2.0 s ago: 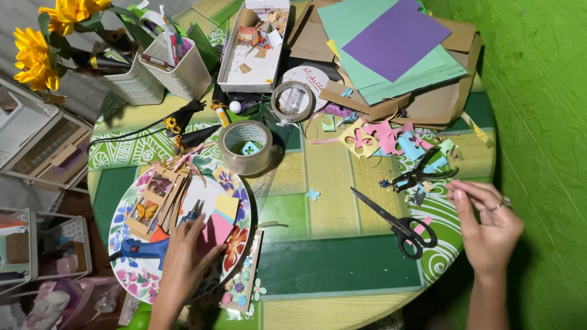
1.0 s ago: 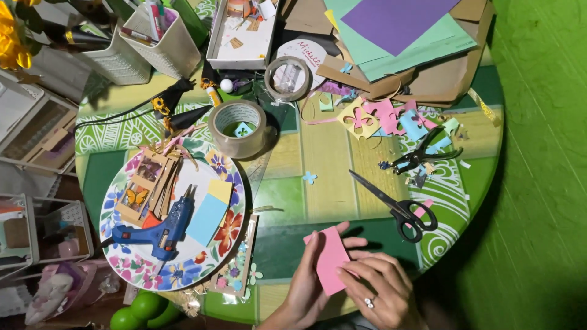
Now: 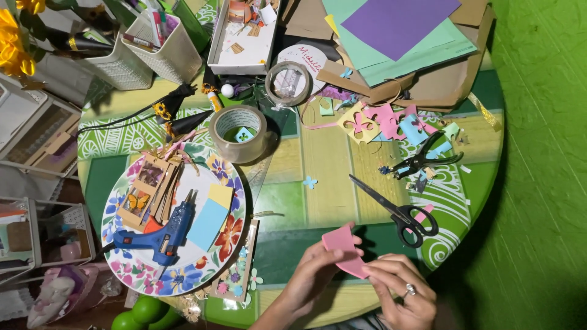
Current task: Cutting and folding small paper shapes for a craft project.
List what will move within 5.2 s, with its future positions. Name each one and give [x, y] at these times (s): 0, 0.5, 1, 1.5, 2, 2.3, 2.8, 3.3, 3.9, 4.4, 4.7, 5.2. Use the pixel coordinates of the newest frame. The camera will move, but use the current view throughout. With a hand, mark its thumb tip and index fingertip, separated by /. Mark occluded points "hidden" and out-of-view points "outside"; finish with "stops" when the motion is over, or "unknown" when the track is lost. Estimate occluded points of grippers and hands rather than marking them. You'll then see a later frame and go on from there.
pink paper piece: [345, 250] [345, 259] [349, 245] [352, 255] [355, 260] [351, 255] [350, 268] [352, 259] [348, 257] [353, 257] [343, 265] [351, 266]
left hand: [344, 253]/[359, 243] [359, 281]/[343, 225] [338, 267]/[318, 229] [342, 259]/[342, 239] [348, 263]/[340, 264] [338, 261]/[338, 241] [345, 267]/[346, 235] [336, 255]/[342, 249] [337, 258]/[340, 245] [331, 256]/[350, 254] [336, 256]/[341, 256] [351, 260]/[344, 262]
right hand: [369, 273]/[363, 266] [353, 281]/[355, 276] [387, 256]/[390, 246] [363, 286]/[358, 282] [357, 280]/[350, 277] [360, 278]/[346, 273] [372, 265]/[374, 260] [376, 276]/[371, 274] [379, 279]/[374, 275] [362, 288]/[356, 279] [415, 262]/[415, 242] [408, 232]/[416, 219]

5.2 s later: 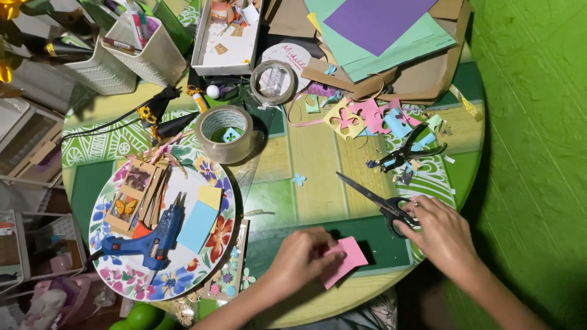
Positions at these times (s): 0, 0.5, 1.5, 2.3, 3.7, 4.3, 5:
pink paper piece: [343, 260] [322, 189] [339, 225] [342, 220] [341, 228] [151, 229] [339, 199]
black-handled scissors: [385, 206] [428, 233] [397, 268] [400, 262] [396, 257] [399, 214] [386, 212]
left hand: [342, 255]/[336, 257] [316, 177]/[317, 178] [341, 208]/[330, 217] [354, 216]/[342, 223] [354, 227]/[349, 223] [152, 219]/[150, 214] [331, 196]/[333, 211]
right hand: [399, 224]/[406, 211] [427, 272]/[419, 263] [401, 301]/[375, 278] [407, 303]/[390, 271] [408, 262]/[383, 268] [414, 248]/[417, 221] [364, 207]/[363, 206]

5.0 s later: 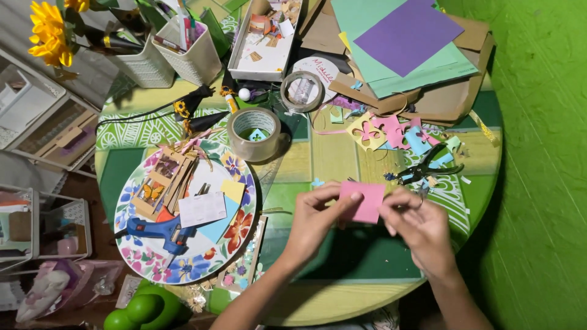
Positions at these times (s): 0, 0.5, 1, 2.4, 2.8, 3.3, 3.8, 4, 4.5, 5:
pink paper piece: [362, 202] [371, 187] [355, 185] [355, 183] [375, 106] [370, 42] [385, 43] [383, 29] [371, 28] [386, 45]
black-handled scissors: [398, 217] [387, 208] stops
left hand: [357, 196]/[357, 210] [355, 197]/[359, 184] [348, 195]/[345, 191] [353, 192]/[357, 190] [374, 123]/[374, 115] [371, 49]/[367, 41] [384, 54]/[384, 50] [388, 43]/[387, 39] [384, 44]/[378, 32] [388, 55]/[387, 51]
right hand: [383, 213]/[383, 212] [374, 192]/[374, 176] [371, 194]/[371, 189] [361, 186]/[361, 183] [388, 99]/[392, 96] [379, 37]/[384, 30] [398, 44]/[396, 42] [390, 39]/[386, 50] [379, 45]/[381, 44] [395, 40]/[394, 43]

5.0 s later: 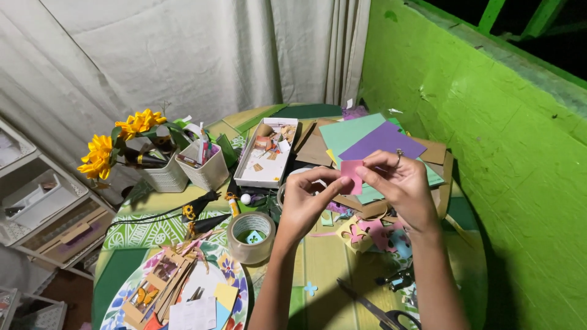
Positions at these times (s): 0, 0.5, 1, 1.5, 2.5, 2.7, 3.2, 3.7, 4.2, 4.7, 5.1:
pink paper piece: [352, 175] [351, 170] [359, 173] [363, 184] stops
right hand: [359, 171]/[359, 173] [358, 184]/[357, 184] [369, 177]/[372, 173] [377, 182]/[368, 171] [371, 182]/[368, 159] [372, 174]/[368, 169] [370, 178]/[367, 171] [373, 183]/[369, 174] [372, 171]/[366, 174] [369, 180]/[367, 176] [367, 174]/[365, 172]

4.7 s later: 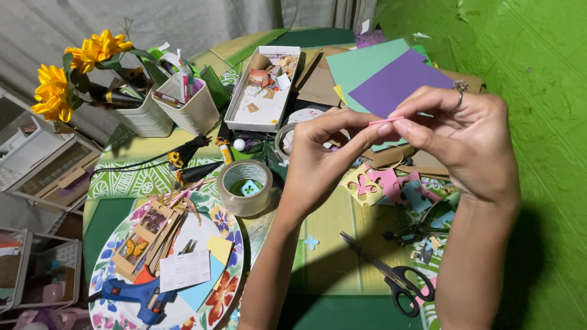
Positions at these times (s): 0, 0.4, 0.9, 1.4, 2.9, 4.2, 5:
pink paper piece: [385, 122] [389, 125] [382, 113] [383, 115] [375, 115] [380, 104] [414, 139]
black-handled scissors: [389, 271] [389, 271] [389, 271] [389, 271] [389, 271] [392, 270] [517, 141]
left hand: [387, 129]/[391, 129] [382, 124]/[384, 123] [378, 117]/[381, 119] [376, 119]/[376, 122] [362, 112]/[364, 124] [379, 121]/[383, 124] [405, 156]/[404, 166]
right hand: [397, 124]/[395, 119] [395, 116]/[392, 113] [387, 119]/[390, 111] [386, 124]/[384, 117] [387, 126]/[391, 117] [412, 299]/[419, 280] [449, 176]/[438, 155]

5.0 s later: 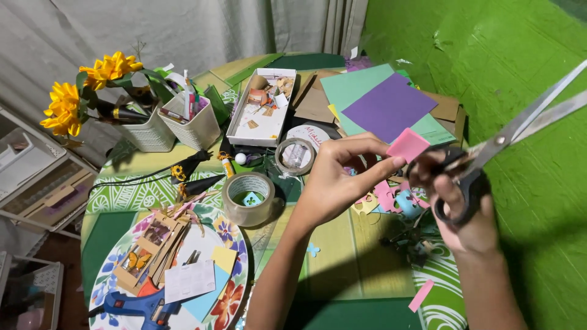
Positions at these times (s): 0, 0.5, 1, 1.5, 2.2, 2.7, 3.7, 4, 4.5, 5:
pink paper piece: [408, 147] [409, 146] [404, 133] [411, 131] [414, 136] [418, 135] [421, 141] [418, 141] [422, 148] [413, 152]
black-handled scissors: [491, 147] [488, 130] [474, 145] [403, 186] [410, 179] [412, 174] [418, 176] [415, 177] [418, 183] [416, 184]
left hand: [402, 161]/[401, 169] [397, 155]/[400, 160] [395, 149]/[398, 147] [403, 145]/[399, 151] [412, 156]/[408, 159] [414, 153]/[411, 158] [418, 160]/[418, 160] [418, 159]/[414, 161] [422, 166]/[416, 172] [415, 169]/[410, 170]
right hand: [438, 179]/[427, 162] [421, 149]/[429, 147] [410, 168]/[419, 145] [385, 233]/[376, 201] [388, 227]/[385, 199] [391, 225]/[385, 210] [396, 229]/[387, 207] [394, 233]/[388, 195] [403, 235]/[386, 205] [429, 205]/[392, 197]

